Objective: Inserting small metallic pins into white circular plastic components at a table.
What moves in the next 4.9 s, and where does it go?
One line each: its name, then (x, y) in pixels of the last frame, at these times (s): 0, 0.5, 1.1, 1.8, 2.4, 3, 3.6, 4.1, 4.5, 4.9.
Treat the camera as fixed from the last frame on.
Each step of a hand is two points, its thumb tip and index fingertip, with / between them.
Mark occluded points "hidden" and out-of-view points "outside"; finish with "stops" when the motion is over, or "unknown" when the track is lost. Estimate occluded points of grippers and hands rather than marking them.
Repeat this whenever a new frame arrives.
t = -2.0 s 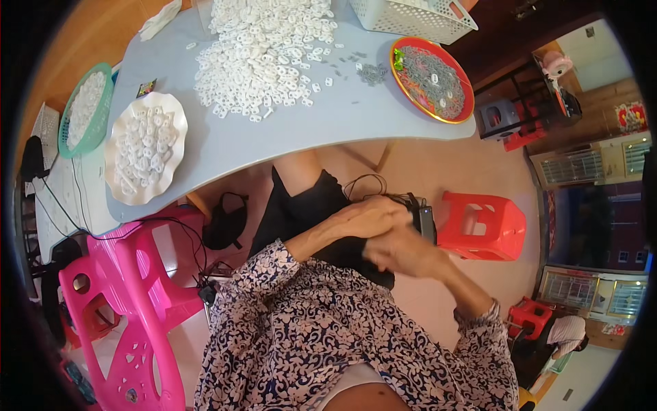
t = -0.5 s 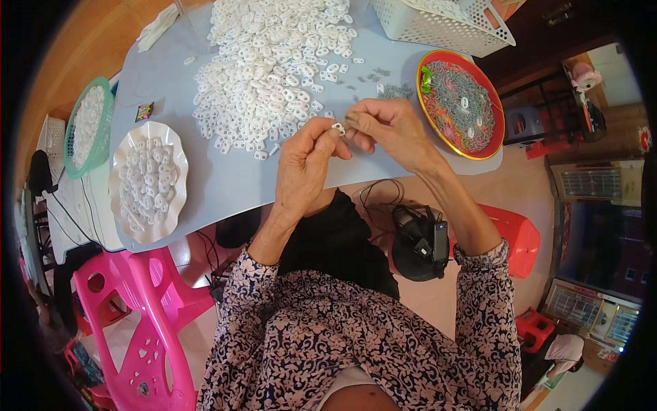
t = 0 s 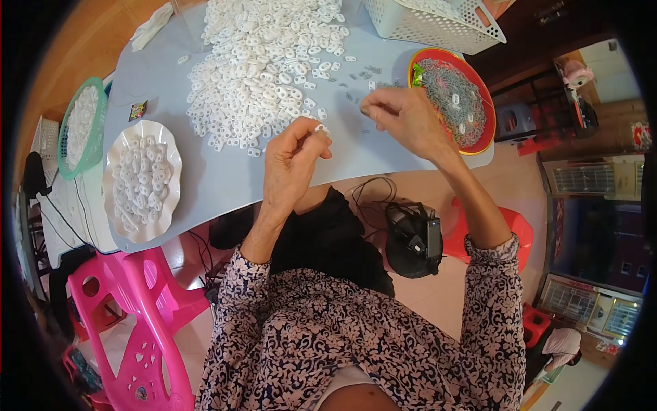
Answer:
white oval plastic piece: (321, 128) (323, 130) (324, 131) (327, 129) (329, 128) (320, 120) (296, 124) (313, 131) (324, 131) (326, 131)
left hand: (322, 134)/(327, 137) (323, 138)/(327, 138) (323, 135)/(328, 138) (327, 134)/(332, 137) (330, 134)/(334, 139) (320, 124)/(328, 125) (294, 128)/(303, 128) (313, 136)/(318, 138) (324, 136)/(329, 139) (326, 137)/(329, 140)
right hand: (368, 113)/(370, 112) (365, 125)/(371, 120) (339, 124)/(332, 118) (338, 124)/(335, 115) (338, 122)/(335, 125) (341, 109)/(335, 110) (338, 126)/(340, 121) (335, 121)/(333, 123) (337, 124)/(335, 112) (338, 126)/(336, 112)

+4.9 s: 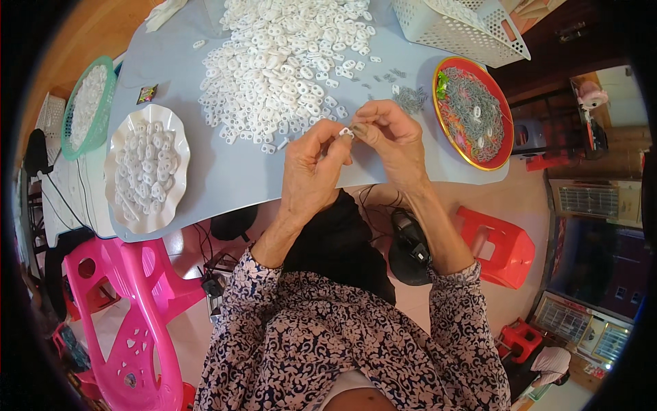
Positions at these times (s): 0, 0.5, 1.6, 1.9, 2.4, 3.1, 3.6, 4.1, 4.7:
white oval plastic piece: (346, 133) (349, 135) (349, 136) (348, 133) (373, 114) (360, 127) stops
left hand: (345, 139)/(348, 142) (349, 140)/(352, 144) (350, 142)/(353, 148) (349, 139)/(351, 144) (274, 115)/(277, 112) (277, 147)/(277, 137) (298, 118)/(304, 105) (309, 68)/(318, 60) (329, 72)/(333, 62)
right hand: (359, 128)/(358, 114) (361, 130)/(356, 124) (358, 128)/(357, 132) (357, 129)/(356, 134) (378, 114)/(372, 114) (363, 130)/(354, 122) stops

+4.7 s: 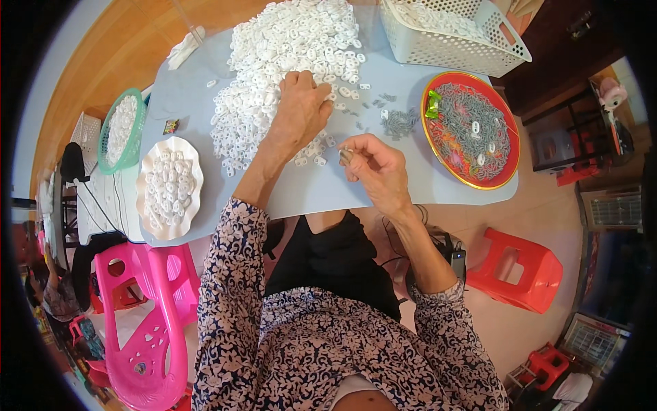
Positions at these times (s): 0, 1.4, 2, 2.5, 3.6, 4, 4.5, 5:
white oval plastic piece: (344, 153) (352, 126) (342, 143) (329, 151) (332, 153) (331, 151) (328, 152) (326, 155)
left hand: (324, 103)/(327, 94) (319, 146)/(316, 135) (310, 139)/(320, 142) (307, 137)/(318, 143) (315, 141)/(322, 148) (319, 143)/(323, 156) stops
right hand: (346, 158)/(340, 148) (355, 127)/(345, 127) (346, 145)/(342, 132) (331, 155)/(330, 139) (332, 159)/(330, 134) (333, 156)/(331, 133) (332, 155)/(330, 136) (322, 160)/(323, 135)

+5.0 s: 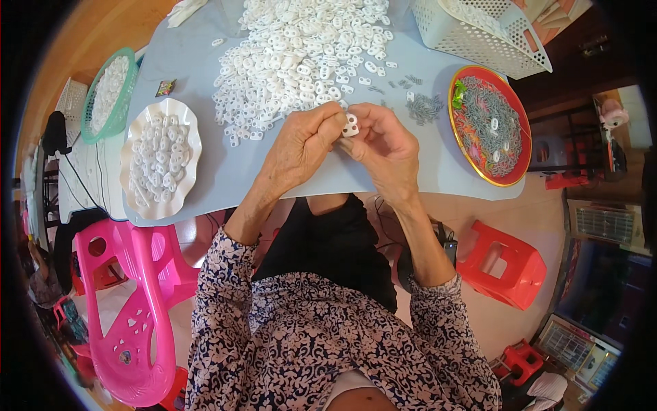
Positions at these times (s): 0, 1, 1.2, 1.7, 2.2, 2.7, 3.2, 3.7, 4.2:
left hand: (342, 117)/(342, 131) (343, 118)/(343, 135) (344, 119)/(343, 136) (345, 121)/(340, 138) (344, 124)/(338, 142) (347, 117)/(347, 132) (331, 120)/(334, 129) (303, 95)/(319, 109) (313, 96)/(327, 114)
right hand: (346, 138)/(350, 110) (343, 138)/(356, 117) (342, 139)/(355, 116) (341, 141)/(357, 123) (341, 143)/(356, 129) (361, 122)/(356, 115) (417, 50)/(414, 43) (384, 43)/(383, 38) (354, 68)/(360, 68)

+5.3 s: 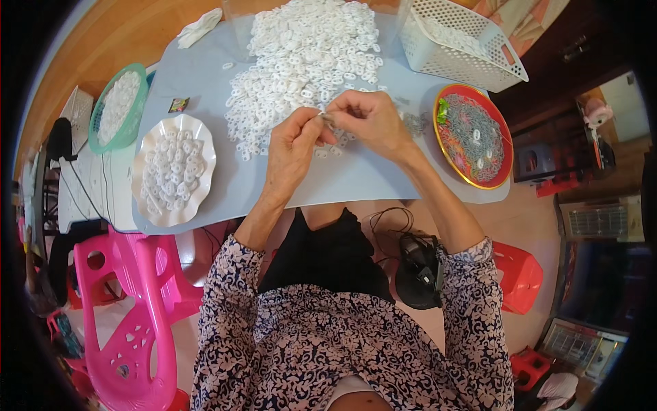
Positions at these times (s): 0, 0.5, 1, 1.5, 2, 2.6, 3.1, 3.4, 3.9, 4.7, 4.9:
white oval plastic piece: (321, 115) (317, 117) (318, 119) (321, 120) (326, 121) (331, 127) (331, 122) (337, 129) (331, 123) (367, 112) (364, 119)
left hand: (318, 118)/(328, 123) (319, 122)/(327, 128) (319, 123)/(325, 127) (322, 125)/(328, 127) (322, 127)/(329, 133) (328, 132)/(333, 138) (332, 129)/(334, 134) (334, 133)/(339, 140) (329, 130)/(335, 135) (310, 115)/(313, 115) (315, 114)/(317, 106)
right hand: (335, 115)/(332, 118) (372, 90)/(371, 90) (388, 84)/(387, 82) (378, 84)/(379, 82) (346, 121)/(339, 117) (342, 122)/(341, 109) (341, 121)/(341, 106) (346, 123)/(341, 120) (342, 114)/(338, 123) (366, 112)/(361, 113) (366, 117)/(362, 118)

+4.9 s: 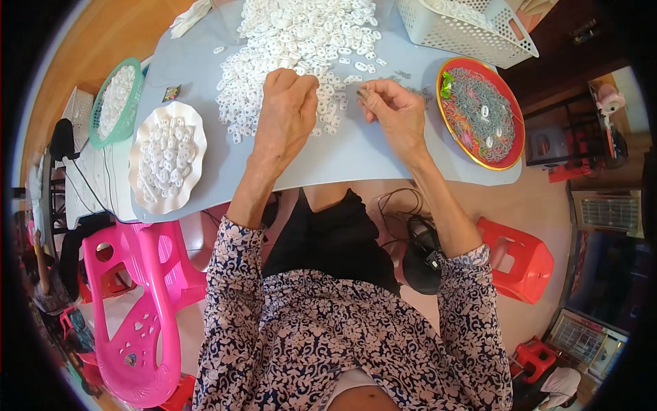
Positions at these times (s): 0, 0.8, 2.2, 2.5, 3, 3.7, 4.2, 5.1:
white oval plastic piece: (361, 94) (362, 91) (353, 100) stops
left hand: (308, 91)/(310, 82) (334, 103)/(338, 90) (330, 90)/(341, 96) (335, 96)/(342, 106) (341, 98)/(349, 102) (339, 99)/(343, 112) (340, 102)/(342, 116) (339, 98)/(344, 109)
right hand: (363, 92)/(360, 93) (365, 91)/(356, 87) (357, 103)/(354, 87) (350, 109)/(352, 89) stops

